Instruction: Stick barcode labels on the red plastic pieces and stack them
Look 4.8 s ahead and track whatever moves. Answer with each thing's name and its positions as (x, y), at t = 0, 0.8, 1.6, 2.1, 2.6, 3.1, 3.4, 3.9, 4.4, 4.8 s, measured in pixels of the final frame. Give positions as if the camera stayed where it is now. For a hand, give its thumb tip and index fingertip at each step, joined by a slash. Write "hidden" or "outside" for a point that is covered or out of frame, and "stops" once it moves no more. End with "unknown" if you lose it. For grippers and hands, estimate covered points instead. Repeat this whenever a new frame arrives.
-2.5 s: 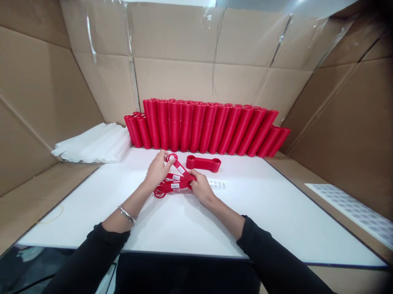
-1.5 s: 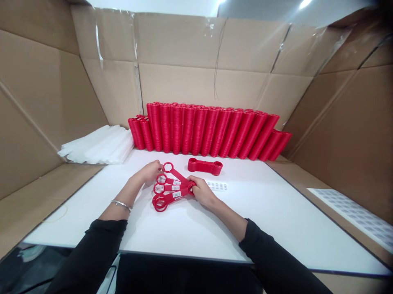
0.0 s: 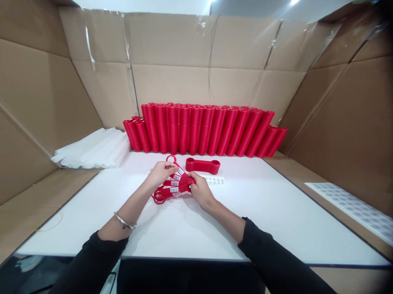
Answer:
bunch of red plastic wrenches: (174, 185) (174, 184) (178, 177) (181, 175) (180, 176) (180, 183) (179, 187) (176, 189) stops
strip of barcode labels: (212, 180) (212, 180) (212, 180) (212, 180) (212, 180) (212, 180) (212, 180) (212, 180) (212, 180) (184, 182)
left hand: (180, 168)/(180, 170) (167, 160)/(169, 157) (166, 164)/(171, 160) (176, 167)/(175, 169) (172, 165)/(174, 162) (174, 180)/(169, 178) (179, 187)/(183, 187) (179, 198)/(178, 200) (156, 172)/(158, 175) (157, 171)/(158, 173)
right hand: (192, 186)/(185, 182) (192, 185)/(184, 182) (196, 181)/(189, 177) (199, 179)/(192, 174) (197, 179)/(190, 174) (198, 181)/(190, 177) (196, 182)/(189, 178) (195, 187)/(189, 185) (194, 187)/(190, 187) (194, 187)/(191, 187)

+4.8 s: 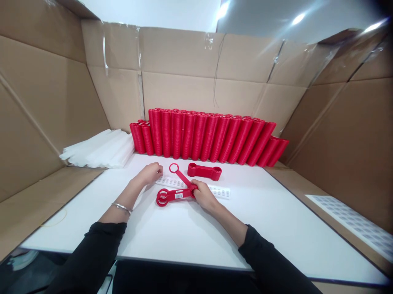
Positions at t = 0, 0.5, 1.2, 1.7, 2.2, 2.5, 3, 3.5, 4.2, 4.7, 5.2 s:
bunch of red plastic wrenches: (178, 193) (179, 191) (177, 193) (177, 193) (188, 190) (197, 194) (214, 186) (244, 179) (246, 183) stops
bunch of red plastic wrenches: (204, 169) (204, 169) (204, 169) (204, 169) (204, 169) (204, 169) (204, 169) (207, 168) (209, 165) (183, 169) (177, 173)
left hand: (160, 174)/(161, 176) (183, 174)/(180, 177) (182, 176)/(181, 178) (186, 177)/(180, 176) (181, 177)/(179, 180) (192, 199)/(188, 196) (213, 185)/(207, 190) (202, 173)/(199, 172) (203, 170)/(199, 170) (173, 169)/(174, 160) (159, 177)/(161, 179)
right hand: (196, 192)/(193, 192) (195, 191)/(189, 189) (194, 192)/(188, 190) (194, 192)/(188, 190) (207, 191)/(198, 186) (212, 198)/(204, 193) (218, 191)/(214, 192) (245, 184)/(248, 186) (229, 160)/(225, 155) (198, 179)/(194, 181) (187, 183)/(184, 184)

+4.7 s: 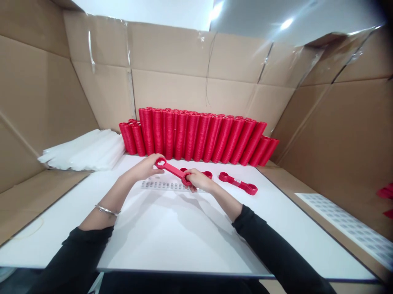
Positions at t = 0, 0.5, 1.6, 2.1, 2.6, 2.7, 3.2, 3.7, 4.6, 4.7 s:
bunch of red plastic wrenches: (174, 171) (168, 174) (169, 172) (170, 172) (168, 172) (169, 172) (168, 178) stops
left hand: (163, 170)/(165, 161) (149, 179)/(152, 181) (168, 170)/(167, 173) (171, 171)/(167, 172) (155, 159)/(156, 158) (154, 161)/(157, 157) (147, 176)/(149, 175) (146, 178)/(148, 179) (168, 171)/(167, 174) (169, 171)/(168, 174)
right hand: (189, 181)/(185, 183) (178, 185)/(175, 186) (179, 183)/(175, 184) stops

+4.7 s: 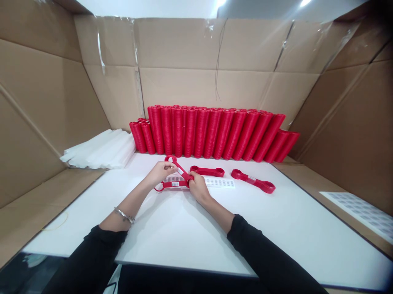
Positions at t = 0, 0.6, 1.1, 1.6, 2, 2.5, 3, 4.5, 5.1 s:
bunch of red plastic wrenches: (179, 176) (180, 176) (178, 176) (201, 175) (239, 188) (233, 185) (232, 188) (237, 183) (238, 182)
strip of barcode labels: (195, 181) (195, 181) (195, 181) (195, 181) (193, 181) (188, 187) (185, 185) (206, 173) (207, 173)
left hand: (179, 169)/(178, 172) (180, 169)/(177, 173) (167, 160)/(168, 157) (184, 171)/(180, 179) (218, 182)/(219, 178) (218, 183)/(219, 184) (222, 182)/(224, 180) (195, 176)/(192, 173) (191, 173)/(188, 173)
right hand: (191, 182)/(186, 180) (191, 182)/(185, 180) (190, 182)/(184, 180) (216, 180)/(209, 177) (254, 194)/(241, 186) (248, 193)/(233, 185) (245, 196)/(226, 183) (249, 191)/(233, 180) (251, 191)/(236, 177)

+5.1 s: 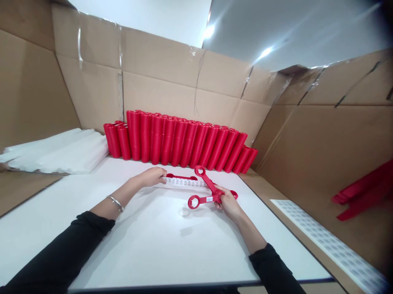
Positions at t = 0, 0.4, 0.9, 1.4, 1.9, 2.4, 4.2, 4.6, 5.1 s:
bunch of red plastic wrenches: (208, 191) (207, 191) (207, 191) (210, 189) (209, 191) (182, 198) (182, 198) (184, 192) (183, 190)
strip of barcode labels: (178, 181) (176, 184) (172, 184) (171, 183) (172, 188) (135, 190) hidden (122, 188) (129, 184)
left hand: (165, 182)/(161, 181) (154, 183)/(151, 185) (144, 183)/(141, 184) (138, 181)/(135, 184) (140, 194)/(144, 185) (165, 197)/(169, 188) unknown
right hand: (218, 199)/(206, 187) (217, 200)/(206, 189) (218, 199)/(206, 188) (219, 198)/(208, 186) (218, 200)/(206, 189) (193, 203)/(180, 195) (197, 200)/(185, 197) (197, 197)/(187, 192) (197, 195)/(188, 188)

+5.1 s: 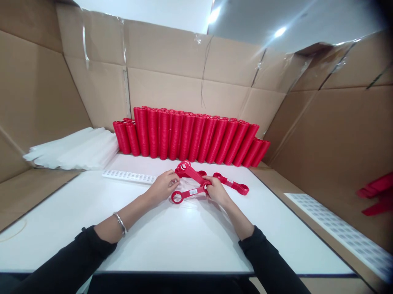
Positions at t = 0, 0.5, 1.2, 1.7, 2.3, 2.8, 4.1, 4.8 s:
bunch of red plastic wrenches: (192, 184) (187, 186) (186, 186) (186, 185) (185, 185) (185, 189) stops
strip of barcode labels: (140, 178) (140, 179) (140, 179) (140, 179) (140, 179) (139, 179) (150, 164) (150, 164)
left hand: (180, 182)/(180, 184) (188, 176)/(186, 178) (188, 176)/(185, 178) (187, 176)/(181, 173) (171, 170)/(175, 168) (176, 182)/(178, 183) (186, 176)/(184, 178) (185, 177)/(183, 180)
right hand: (207, 188)/(198, 182) (203, 189)/(190, 181) (202, 189)/(188, 180) (199, 189)/(186, 182) (203, 189)/(191, 181) (202, 191)/(190, 184) (199, 191)/(186, 181) (199, 192)/(185, 182)

